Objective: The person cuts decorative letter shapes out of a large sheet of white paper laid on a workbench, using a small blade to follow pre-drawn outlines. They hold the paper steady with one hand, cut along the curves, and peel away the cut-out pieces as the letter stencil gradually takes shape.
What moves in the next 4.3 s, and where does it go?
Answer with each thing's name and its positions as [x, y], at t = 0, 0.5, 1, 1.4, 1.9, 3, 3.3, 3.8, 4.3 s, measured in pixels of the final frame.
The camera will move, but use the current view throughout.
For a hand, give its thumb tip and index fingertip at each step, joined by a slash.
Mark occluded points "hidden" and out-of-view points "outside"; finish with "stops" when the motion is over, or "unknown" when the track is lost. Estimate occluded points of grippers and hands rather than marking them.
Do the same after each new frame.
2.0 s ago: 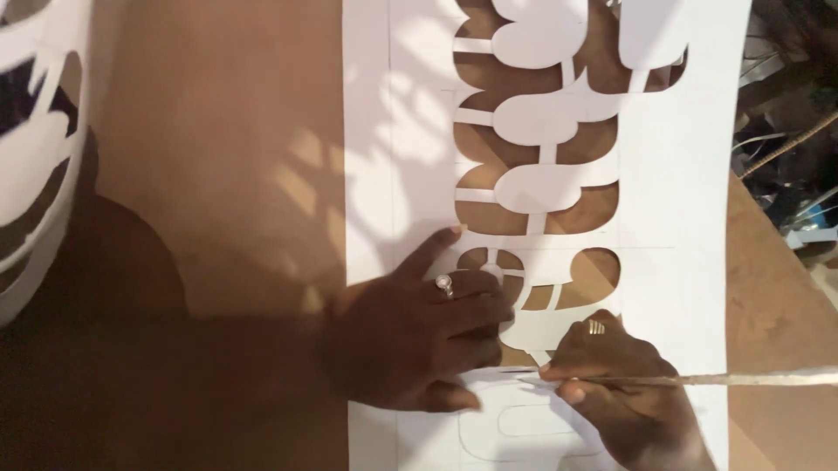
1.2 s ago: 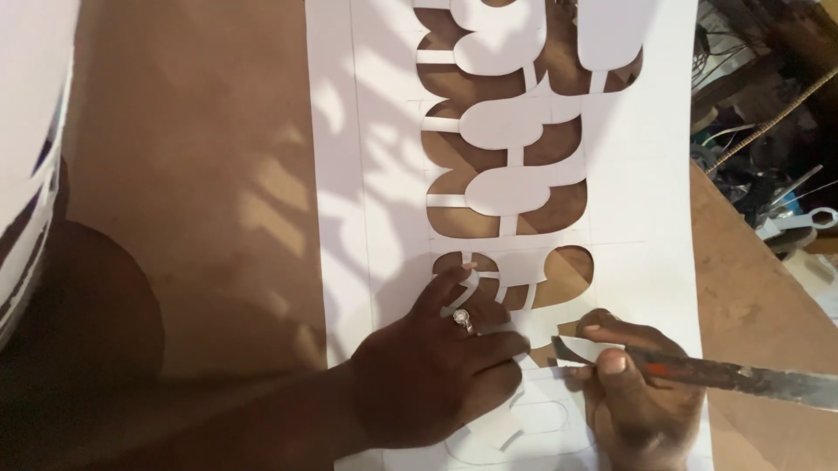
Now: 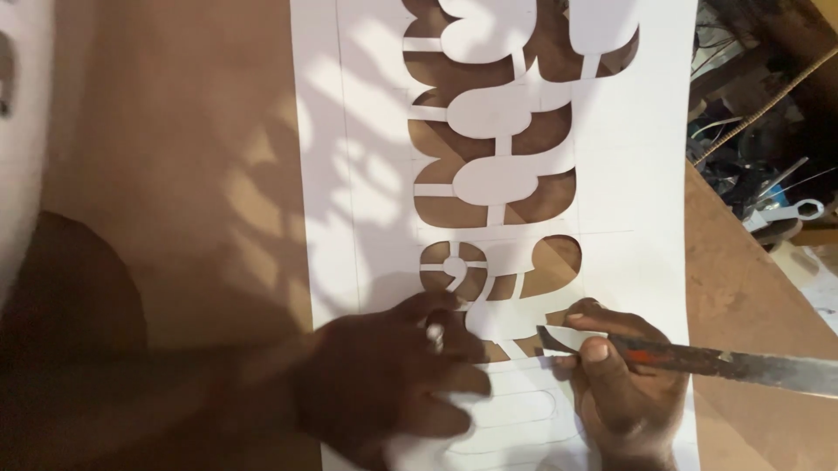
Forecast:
long metal craft knife with red mark: [691, 360] [636, 339] [611, 304] [557, 322] [544, 338] [615, 324] [592, 325] [576, 341] [535, 354]
left hand: [427, 454]/[460, 406] [439, 391]/[465, 331] [426, 395]/[465, 336] [423, 365]/[442, 336] [429, 351]/[440, 328] [427, 373]/[459, 324] stops
right hand: [594, 335]/[581, 321] [529, 341]/[524, 335] [516, 339]/[516, 336] [473, 358]/[444, 319] [470, 355]/[434, 293] [532, 341]/[522, 328] [520, 351]/[510, 336] [499, 350]/[495, 342] [502, 356]/[488, 347]

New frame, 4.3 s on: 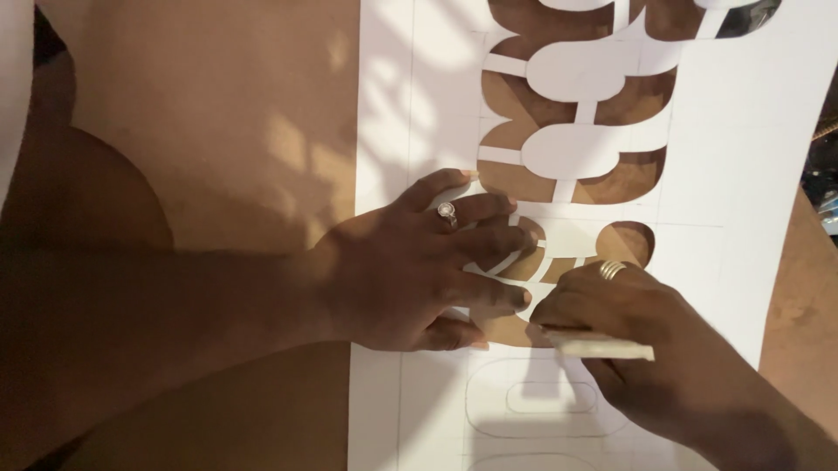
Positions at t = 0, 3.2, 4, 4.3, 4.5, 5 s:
long metal craft knife with red mark: [596, 344] outside outside outside outside outside
left hand: [476, 351]/[521, 303] [494, 353]/[540, 278] [492, 357]/[541, 278] [491, 356]/[541, 277] [491, 355]/[540, 278] [486, 350]/[537, 274]
right hand: [557, 340]/[541, 329] outside [573, 441]/[569, 433] [570, 437]/[568, 427] [568, 430]/[563, 420] [563, 435]/[558, 439]

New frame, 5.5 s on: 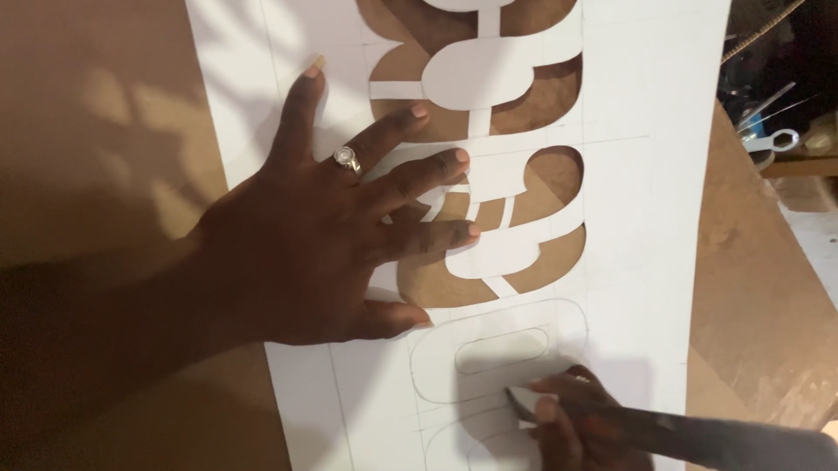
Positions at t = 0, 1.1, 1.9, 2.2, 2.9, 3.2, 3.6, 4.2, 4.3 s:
long metal craft knife with red mark: [655, 430] [650, 427] [645, 401] [667, 403] [640, 342] [640, 313] [637, 322] [664, 344] [664, 343]
right hand: [539, 390]/[532, 398] [545, 370]/[541, 376] [540, 395]/[536, 408] [564, 377]/[558, 384] [527, 311]/[524, 321] [528, 321]/[523, 326] [527, 331]/[518, 332] [554, 324]/[547, 320] [555, 321]/[548, 317]

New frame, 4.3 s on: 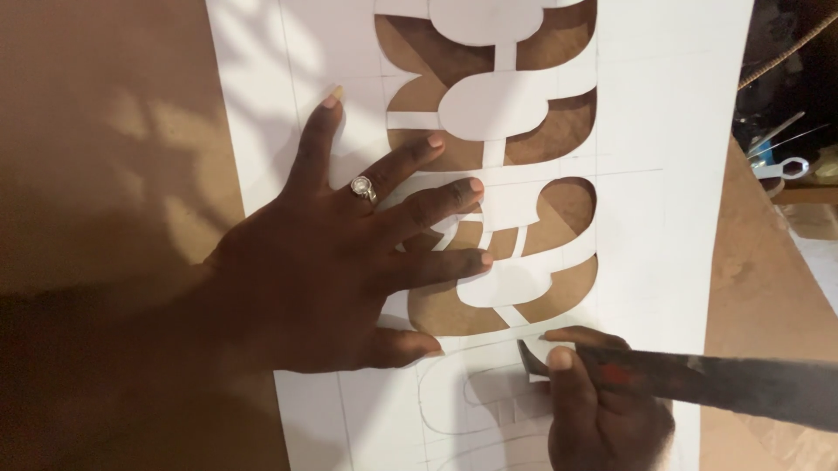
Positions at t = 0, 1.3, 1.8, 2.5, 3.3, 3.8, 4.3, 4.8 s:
long metal craft knife with red mark: [677, 377] [669, 369] [607, 458] [608, 450] [621, 451] [611, 450] [598, 448] [585, 447]
right hand: [565, 350]/[557, 345] [551, 358]/[541, 367] [561, 396]/[558, 403] [540, 388]/[535, 375] [535, 375]/[521, 369] [529, 377]/[514, 369] [515, 379]/[505, 370] [505, 377]/[495, 371]

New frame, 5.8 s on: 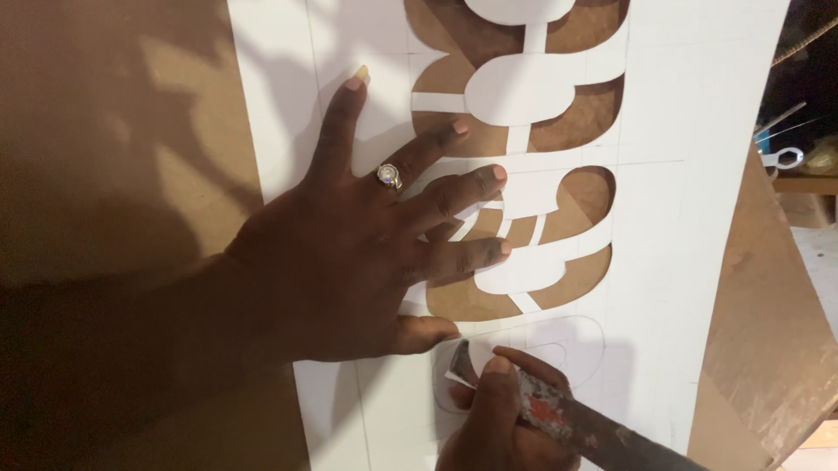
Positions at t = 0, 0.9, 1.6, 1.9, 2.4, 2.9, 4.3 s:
right hand: [502, 366]/[498, 359] [490, 361]/[487, 357] [483, 368]/[481, 362] [478, 369]/[478, 364] [476, 372]/[477, 366] [466, 384]/[463, 379] [517, 361]/[527, 352]

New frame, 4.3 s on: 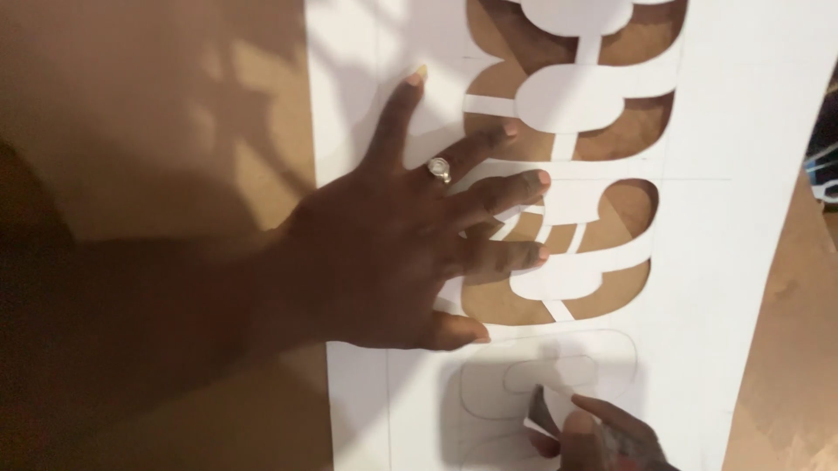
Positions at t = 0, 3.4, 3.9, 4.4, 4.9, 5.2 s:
long metal craft knife with red mark: [615, 451] [633, 462] [632, 461] [634, 455] [653, 452] [661, 446]
right hand: [540, 372]/[549, 366] [561, 397]/[557, 391] [555, 387]/[551, 389] [552, 381]/[550, 388] [541, 380]/[540, 383] [541, 390]/[534, 387]

